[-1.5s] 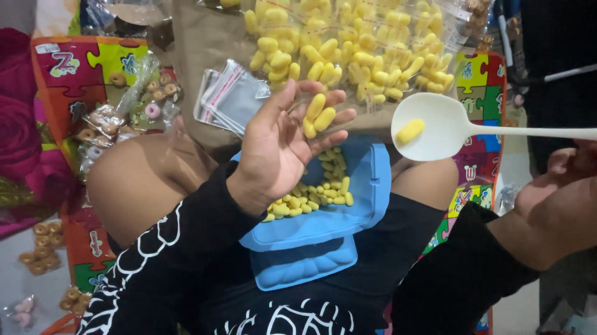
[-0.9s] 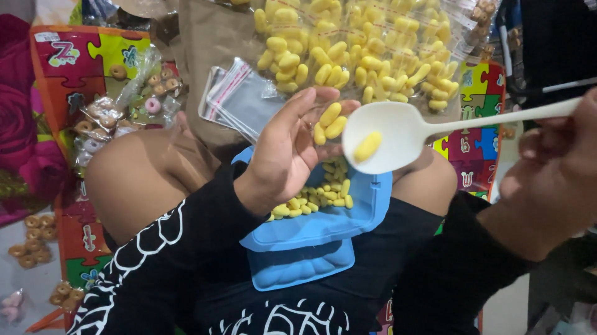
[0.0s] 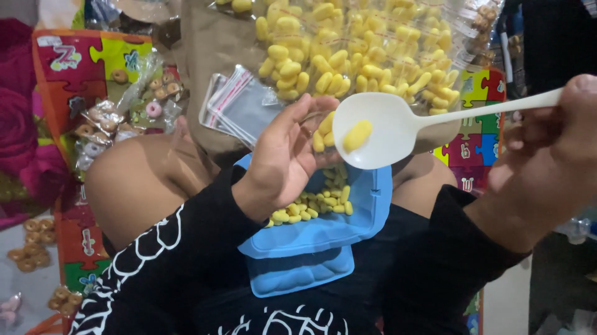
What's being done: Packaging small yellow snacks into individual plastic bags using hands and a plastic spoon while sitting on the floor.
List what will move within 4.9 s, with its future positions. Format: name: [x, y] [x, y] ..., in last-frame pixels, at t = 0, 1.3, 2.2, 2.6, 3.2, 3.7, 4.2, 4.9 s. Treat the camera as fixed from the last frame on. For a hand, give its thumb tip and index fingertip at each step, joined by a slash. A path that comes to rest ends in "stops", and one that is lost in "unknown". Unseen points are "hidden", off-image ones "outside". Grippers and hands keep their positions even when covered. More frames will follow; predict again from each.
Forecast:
white plastic spoon: [406, 127] [423, 90] [339, 186] stops
small clear snack bag: [325, 132] [328, 114] [332, 121] [354, 137] [356, 149] [240, 9] [237, 14] [237, 14]
left hand: [301, 102]/[333, 104] [303, 93]/[324, 89] [329, 109]/[318, 90] [346, 123]/[342, 106] [361, 145]/[353, 131] [221, 1]/outside [158, 12]/outside [188, 155]/[173, 121]
right hand: [582, 91]/[544, 115] [595, 154]/[562, 149] [388, 144]/[400, 128] [379, 135]/[388, 132] [366, 143]/[381, 125] [406, 152]/[420, 134] [425, 160]/[435, 150] [433, 161]/[431, 154]

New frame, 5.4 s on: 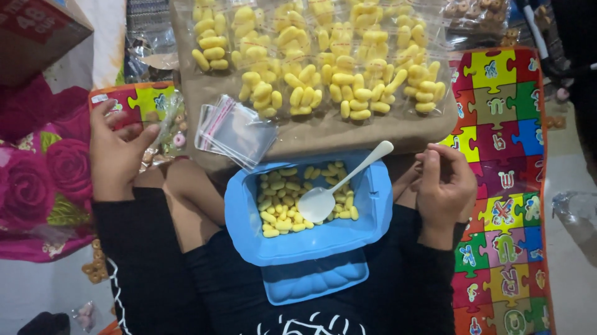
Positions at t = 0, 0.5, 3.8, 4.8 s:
left hand: [153, 132]/[113, 102] [255, 149]/[244, 156] [198, 53]/[192, 52] [203, 94]/[202, 83]
right hand: [432, 154]/[433, 146] [414, 171]/[413, 168] [348, 334]/outside [412, 177]/[411, 169]

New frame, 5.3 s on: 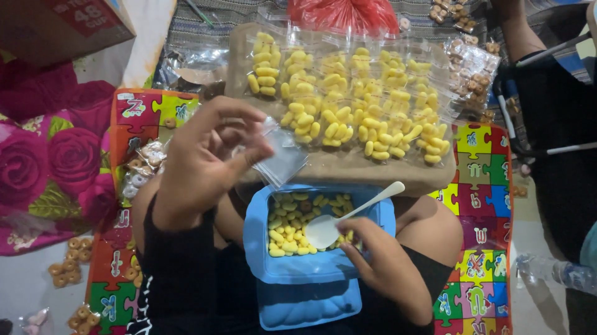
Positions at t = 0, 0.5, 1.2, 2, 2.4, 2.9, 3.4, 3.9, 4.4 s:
small clear snack bag: [258, 141] [344, 199] [358, 231] [369, 230] [376, 210] [372, 208] [368, 215] [368, 218] [348, 222]
left hand: [271, 159]/[260, 120] [336, 224]/[359, 171] [359, 237]/[359, 232] [376, 223]/[378, 223] [369, 213]/[384, 187] [372, 202]/[385, 199] [369, 211]/[380, 198] [371, 278]/[398, 201] [363, 254]/[381, 212]
right hand: [343, 248]/[339, 227] [355, 218]/[387, 180] [357, 251]/[373, 234] [360, 249]/[369, 238] [397, 214]/[411, 218] [376, 229]/[377, 222] [351, 250]/[345, 227] [387, 252]/[382, 207] [397, 252]/[375, 215]

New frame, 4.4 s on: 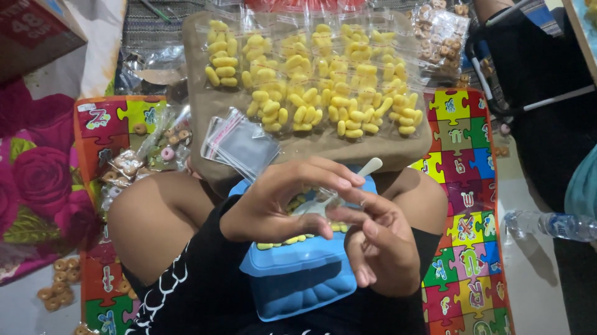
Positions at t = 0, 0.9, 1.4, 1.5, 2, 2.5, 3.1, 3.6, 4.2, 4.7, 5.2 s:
white plastic spoon: [331, 198] [329, 208] [328, 202] [328, 202] [307, 213] [328, 198] [332, 199] [337, 200] [340, 200] [340, 196] [300, 195]
small clear snack bag: [320, 204] [271, 133] [252, 126] [253, 126] [255, 125] [255, 126] stops
left hand: [332, 235]/[343, 190] [250, 134]/[264, 93] [231, 122]/[243, 90] [232, 124]/[243, 90] [232, 120]/[245, 89] [231, 121]/[246, 91] [233, 121]/[245, 90] [232, 124]/[246, 91] [238, 128]/[253, 93] [240, 131]/[256, 94] [235, 126]/[253, 93]
right hand: [371, 228]/[347, 194] [368, 174]/[382, 170] [370, 191]/[383, 186] [373, 190]/[388, 184] [335, 211]/[343, 204] [385, 182]/[397, 174] [392, 182]/[405, 176] [399, 184]/[410, 175] [405, 183]/[415, 177] [414, 176]/[426, 171] [349, 198]/[362, 195]

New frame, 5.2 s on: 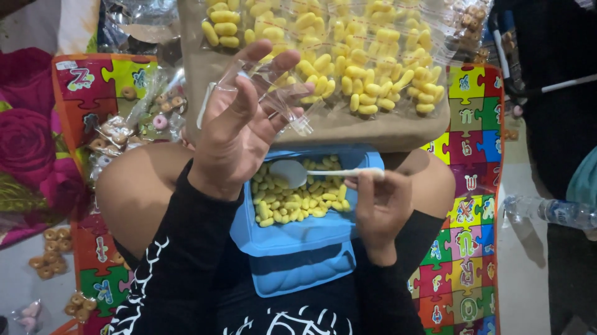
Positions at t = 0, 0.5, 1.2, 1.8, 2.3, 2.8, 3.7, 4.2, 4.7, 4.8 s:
white plastic spoon: [311, 173] [333, 177] [409, 111] [378, 164] [307, 177] [322, 171] [340, 171] [342, 171] [316, 173] [319, 171]
small clear snack bag: [269, 93] [268, 93] [300, 105] [272, 89] [253, 83] [256, 83] [262, 85] [257, 81] [263, 85] [263, 85]
left hand: [242, 89]/[264, 48] [243, 89]/[265, 48] [271, 91]/[296, 76] [229, 72]/[261, 62] [207, 67]/[243, 55] [212, 67]/[244, 52] [219, 68]/[252, 52] stops
right hand: [361, 177]/[375, 175] [411, 163]/[425, 160] outside [532, 198]/[554, 195] [353, 189]/[364, 185] [387, 171]/[399, 169] [415, 169]/[434, 169] [420, 168]/[438, 167] [370, 179]/[385, 177] [376, 171]/[391, 169]

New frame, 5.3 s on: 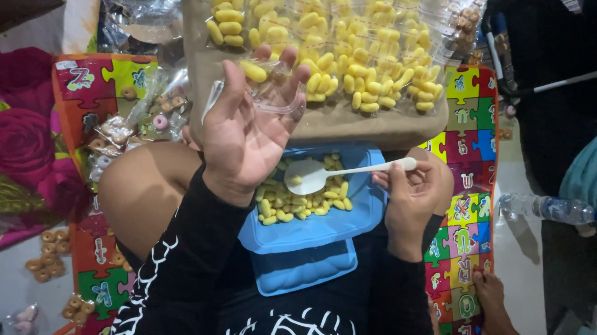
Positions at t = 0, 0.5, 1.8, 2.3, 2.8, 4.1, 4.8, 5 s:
white plastic spoon: [326, 174] [409, 143] [329, 170] [324, 174] [332, 169] [338, 168] [307, 175] [312, 175]
small clear snack bag: [271, 84] [285, 94] [278, 96] [277, 91] [282, 87] [277, 91] stops
left hand: [229, 67]/[263, 52] [248, 74]/[278, 63] [244, 74]/[271, 75] [241, 72]/[268, 70] [246, 67]/[273, 63] [241, 68]/[268, 64] stops
right hand: [396, 166]/[408, 162] [577, 143]/outside [386, 164]/[400, 162] [386, 162]/[398, 159] [405, 161]/[416, 155] [405, 171]/[424, 168] [370, 170]/[382, 166] [367, 172]/[381, 170]

